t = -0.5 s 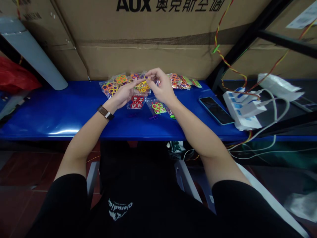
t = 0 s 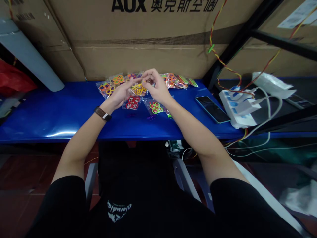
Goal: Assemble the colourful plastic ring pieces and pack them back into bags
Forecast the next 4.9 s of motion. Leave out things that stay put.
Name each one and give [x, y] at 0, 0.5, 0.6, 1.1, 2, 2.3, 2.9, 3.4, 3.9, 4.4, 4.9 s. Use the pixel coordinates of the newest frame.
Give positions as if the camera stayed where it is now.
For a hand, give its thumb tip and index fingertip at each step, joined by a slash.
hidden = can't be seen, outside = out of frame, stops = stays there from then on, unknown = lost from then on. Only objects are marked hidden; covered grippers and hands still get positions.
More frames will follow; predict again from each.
yellow plastic ring piece: [139, 89] [139, 89] [137, 90] [136, 89] [146, 76] [146, 76] [145, 76] [143, 80] [142, 80] stops
clear bag of red pieces: [132, 101] [132, 100] [132, 100] [132, 98] [135, 81] [134, 80] [135, 80] [136, 81] stops
left hand: [134, 75]/[145, 79] [135, 75]/[143, 79] [136, 75]/[142, 79] [136, 75]/[140, 81] [139, 87]/[136, 83] [138, 82]/[134, 79] [130, 76]/[125, 79] [129, 76]/[125, 81] [129, 76]/[126, 80] [127, 73]/[127, 80] [129, 73]/[129, 83]
right hand: [140, 82]/[139, 78] [139, 83]/[138, 77] [137, 85]/[136, 79] [134, 87]/[133, 80] [152, 69]/[148, 66] [153, 70]/[149, 66] [152, 70]/[147, 66] [148, 72]/[145, 68] unknown

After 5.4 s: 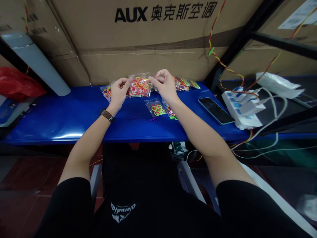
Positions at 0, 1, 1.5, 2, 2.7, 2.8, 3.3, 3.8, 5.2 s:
clear bag of red pieces: [139, 86] [137, 84] [135, 84] [134, 86] [138, 90] [138, 89] [134, 96] [136, 111] [136, 111]
clear bag of orange rings: [169, 110] [169, 110] [169, 110] [169, 110] [169, 110] [169, 110] [169, 110] [169, 110] [156, 112]
green plastic connector piece: [173, 118] [173, 118] [173, 118] [173, 118] [173, 118] [173, 118] [173, 118] [175, 116] [167, 101]
left hand: [132, 77]/[131, 84] [126, 74]/[125, 82] [126, 74]/[124, 82] [127, 75]/[126, 82] [139, 84]/[135, 85] [141, 86]/[135, 85] [133, 96]/[129, 86] [131, 107]/[128, 91] [156, 96]/[150, 98]
right hand: [148, 77]/[154, 78] [143, 87]/[146, 84] [142, 86]/[141, 86] [141, 89]/[142, 91] [142, 89]/[142, 90] [143, 85]/[142, 86] [173, 64]/[167, 70] [175, 119]/[174, 117] [167, 105]/[165, 104]

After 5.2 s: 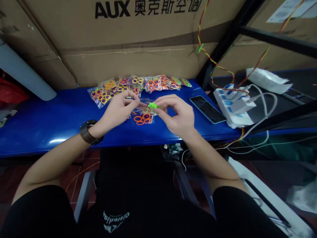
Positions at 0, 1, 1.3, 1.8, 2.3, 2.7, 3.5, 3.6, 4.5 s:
clear bag of orange rings: [143, 116] [137, 101] [137, 100] [138, 102] [138, 101] [137, 100] [137, 98] [137, 97] [139, 100]
green plastic connector piece: [153, 106] [142, 86] [144, 85] [143, 90] [143, 94] [144, 91] [142, 90] [142, 90] [142, 93]
left hand: [142, 100]/[137, 102] [136, 96]/[135, 91] [140, 104]/[138, 102] [141, 105]/[137, 104] [141, 105]/[139, 100] [139, 104]/[139, 98] [137, 103]/[137, 97] [137, 102]/[137, 96] [141, 101]/[139, 99]
right hand: [153, 110]/[151, 108] [140, 90]/[141, 88] [142, 88]/[145, 88] [145, 93]/[144, 92] [146, 95]/[146, 96] [147, 90]/[146, 92] [146, 92]/[142, 91] [145, 92]/[142, 91] [148, 86]/[146, 86]

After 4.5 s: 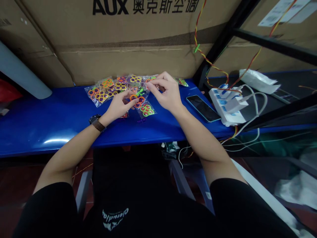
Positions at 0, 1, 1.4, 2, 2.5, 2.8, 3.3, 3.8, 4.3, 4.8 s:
clear bag of orange rings: [138, 99] [137, 101] [138, 101] [135, 103] [135, 102] [157, 100] [167, 112] stops
clear bag of green rings: [146, 110] [146, 110] [146, 110] [146, 110] [146, 110] [146, 110] [146, 110] [142, 101] [142, 111] [140, 111]
purple plastic connector piece: [142, 121] [142, 121] [142, 121] [142, 121] [142, 121] [142, 121] [142, 121] [145, 113] [141, 92] [141, 94]
left hand: [140, 100]/[137, 97] [132, 89]/[132, 97] [133, 91]/[133, 89] [129, 91]/[127, 93] [137, 90]/[127, 89] [129, 91]/[123, 87] [138, 100]/[131, 102] [139, 94]/[134, 93] [141, 95]/[137, 98] [137, 93]/[137, 98]
right hand: [146, 85]/[144, 85] [139, 91]/[143, 95] [143, 91]/[142, 92] [146, 93]/[143, 97] [135, 94]/[140, 91] [156, 95]/[160, 89] [143, 126]/[140, 121] [143, 118]/[146, 115] [138, 97]/[138, 95] [140, 98]/[139, 95]

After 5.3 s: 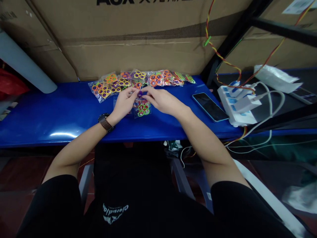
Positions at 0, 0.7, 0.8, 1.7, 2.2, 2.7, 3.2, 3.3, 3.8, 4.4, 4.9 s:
clear bag of green rings: [143, 107] [144, 107] [143, 108] [147, 100] [143, 97] [141, 97] [142, 97] [142, 97] [140, 98] [157, 105] [156, 103]
left hand: [139, 90]/[140, 94] [141, 89]/[142, 94] [141, 89]/[142, 94] [143, 94]/[141, 91] [136, 87]/[134, 89] [135, 87]/[133, 90] [134, 88]/[134, 86] [132, 88]/[131, 89] [142, 89]/[128, 90] [120, 69]/[115, 71] [118, 98]/[119, 93]
right hand: [143, 98]/[138, 94] [143, 99]/[140, 99] [142, 100]/[140, 101] [145, 89]/[143, 89] [144, 87]/[145, 81] [144, 87]/[147, 90] [147, 88]/[143, 89] [150, 87]/[144, 91] [141, 92]/[144, 89] [156, 100]/[160, 94] [127, 117]/[125, 114]

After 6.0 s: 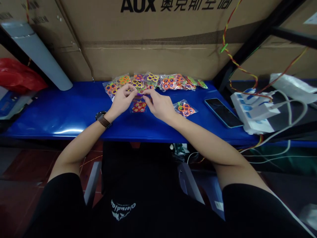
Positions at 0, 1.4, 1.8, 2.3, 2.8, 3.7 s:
right hand: [143, 98]/[141, 94] [143, 100]/[141, 100] [142, 101]/[140, 95] [144, 99]/[141, 97] [140, 101]/[143, 102] [141, 101]/[140, 101]

